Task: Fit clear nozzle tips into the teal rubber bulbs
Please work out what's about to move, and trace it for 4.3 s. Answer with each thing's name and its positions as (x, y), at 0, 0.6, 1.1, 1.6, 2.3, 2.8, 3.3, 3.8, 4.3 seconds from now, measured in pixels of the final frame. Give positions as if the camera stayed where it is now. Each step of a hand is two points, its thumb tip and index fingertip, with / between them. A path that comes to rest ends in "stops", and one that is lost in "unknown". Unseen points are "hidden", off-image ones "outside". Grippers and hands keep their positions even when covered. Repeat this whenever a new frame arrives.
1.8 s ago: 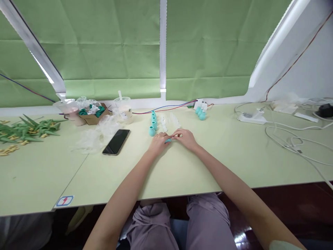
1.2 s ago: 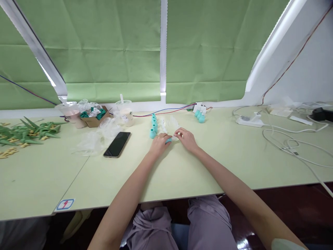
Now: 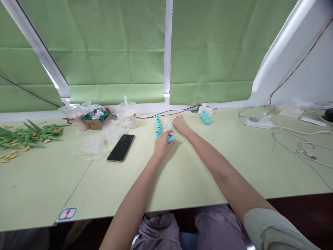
teal rubber bulb: (171, 139) (174, 142) (175, 143) (176, 138) (172, 137) (172, 138) (174, 137) (156, 141) (157, 142)
translucent nozzle tip: (176, 138) (180, 139) (181, 140) (182, 134) (190, 133) (190, 131) (180, 138) (180, 138) (182, 136)
left hand: (173, 140)/(173, 132) (177, 142)/(177, 136) (180, 143)/(177, 145) (181, 138)/(177, 144) (177, 138)/(174, 135) (177, 139)/(175, 135) (177, 137)/(176, 134) (160, 138)/(156, 137) (159, 139)/(155, 136)
right hand: (175, 125)/(174, 125) (178, 140)/(176, 139) (179, 142)/(177, 137) (182, 135)/(181, 132) (189, 134)/(188, 131) (189, 133)/(189, 127) (179, 142)/(175, 136) (182, 140)/(178, 140) (185, 138)/(181, 137)

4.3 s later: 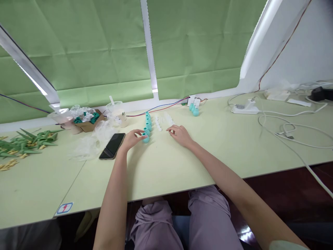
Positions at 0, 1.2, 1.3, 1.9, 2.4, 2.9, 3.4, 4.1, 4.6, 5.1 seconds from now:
teal rubber bulb: (196, 112) (196, 112) (196, 112) (181, 114) (159, 136) (160, 136) (134, 114) (139, 119) stops
translucent nozzle tip: hidden (179, 116) (179, 116) (182, 105) (163, 130) (171, 128) (172, 128) (170, 129) (170, 127) (169, 131)
clear plastic cap: hidden hidden hidden (183, 101) (166, 127) hidden hidden hidden (173, 126) (173, 128)
left hand: (146, 135)/(143, 133) (131, 128)/(135, 132) (131, 128)/(135, 132) (135, 124)/(136, 124) (165, 136)/(164, 130) (164, 135)/(162, 135) (134, 109)/(131, 109) (139, 115)/(135, 111) (169, 130)/(170, 122) (167, 133)/(169, 132)
right hand: (171, 132)/(167, 132) (191, 109)/(190, 105) (189, 111)/(187, 109) (180, 112)/(181, 106) (166, 132)/(164, 127) (171, 128)/(171, 128) (171, 128)/(169, 127) (170, 131)/(169, 130) (172, 128)/(172, 127) (169, 131)/(169, 129)

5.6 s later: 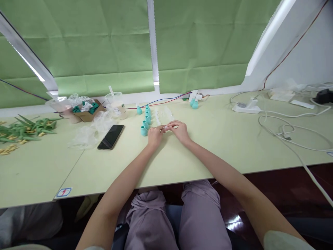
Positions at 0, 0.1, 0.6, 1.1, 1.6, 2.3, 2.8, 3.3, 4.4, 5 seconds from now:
clear plastic cap: (169, 126) (169, 126) (170, 126) (170, 125) (165, 115) (159, 117) (160, 115) (161, 117) (159, 112) hidden
left hand: (164, 129)/(166, 126) (165, 129)/(166, 127) (166, 127)/(166, 125) (166, 128)/(166, 125) (162, 130)/(163, 132) (162, 129)/(161, 130) (161, 129)/(160, 130) (161, 129)/(160, 130) (161, 127)/(160, 129) (162, 124)/(162, 124)
right hand: (166, 126)/(167, 127) (166, 126)/(167, 127) (167, 126)/(169, 126) (169, 124)/(168, 123) (165, 116)/(165, 117) (162, 117)/(160, 116) (163, 115)/(161, 114) (163, 117)/(162, 118) (160, 112)/(158, 112) (167, 126)/(167, 125)

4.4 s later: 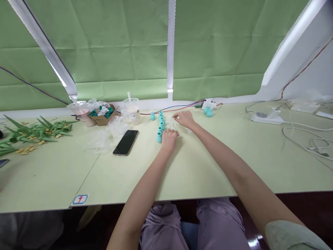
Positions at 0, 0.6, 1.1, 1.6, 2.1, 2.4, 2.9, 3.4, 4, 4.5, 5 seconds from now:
teal rubber bulb: (152, 117) (152, 117) (152, 117) (152, 117) (152, 115) (150, 111) (173, 129) (174, 133) (174, 133) (174, 132) (162, 125)
left hand: (177, 134)/(177, 136) (181, 131)/(180, 131) (153, 121)/(154, 121) (149, 124)/(151, 123) (154, 116)/(150, 111) (152, 111)/(150, 110) (178, 128)/(176, 125) (179, 134)/(177, 131) (178, 134)/(177, 131) (178, 133)/(176, 131) (166, 125)/(164, 124)
right hand: (176, 119)/(174, 119) (185, 133)/(185, 132) (179, 134)/(179, 133) (177, 133)/(179, 128) (177, 133)/(174, 133) (177, 134)/(175, 133) (187, 127)/(185, 124) (183, 129)/(182, 130) (185, 127)/(183, 129) (192, 120)/(191, 123) (186, 122)/(186, 123)

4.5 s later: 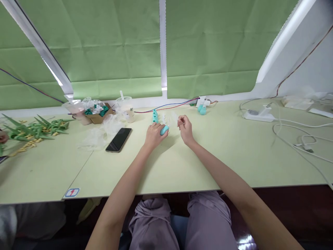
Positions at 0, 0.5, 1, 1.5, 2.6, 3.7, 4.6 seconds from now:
teal rubber bulb: (164, 130) (152, 123) (149, 122) (149, 122) (150, 123) (161, 128) (143, 120)
left hand: (167, 131)/(166, 128) (155, 123)/(155, 123) (152, 122)/(152, 122) (151, 121)/(151, 122) (153, 123)/(153, 123) (164, 129)/(164, 127) (146, 119)/(144, 118)
right hand: (180, 118)/(179, 121) (175, 120)/(176, 121) (174, 119)/(170, 120) (172, 121)/(170, 122) (178, 124)/(179, 121) (165, 127)/(165, 124) (175, 122)/(175, 120)

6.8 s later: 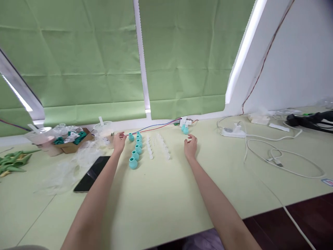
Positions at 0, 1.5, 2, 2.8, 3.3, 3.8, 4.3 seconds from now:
teal rubber bulb: (186, 131) (146, 150) (143, 153) (130, 142) stops
translucent nozzle tip with cap: (187, 123) (152, 149) (168, 143) (162, 146) (163, 147) (163, 148) (155, 158)
left hand: (127, 136)/(125, 133) (148, 156)/(148, 148) (146, 154)/(144, 150) (130, 139)/(129, 138) (131, 141)/(129, 139) (131, 139)/(129, 134) (154, 158)/(154, 157)
right hand: (187, 141)/(188, 136) (152, 151)/(152, 149) (167, 144)/(168, 142) (162, 148)/(160, 144) (163, 148)/(160, 146) (163, 148)/(161, 148) (155, 156)/(156, 155)

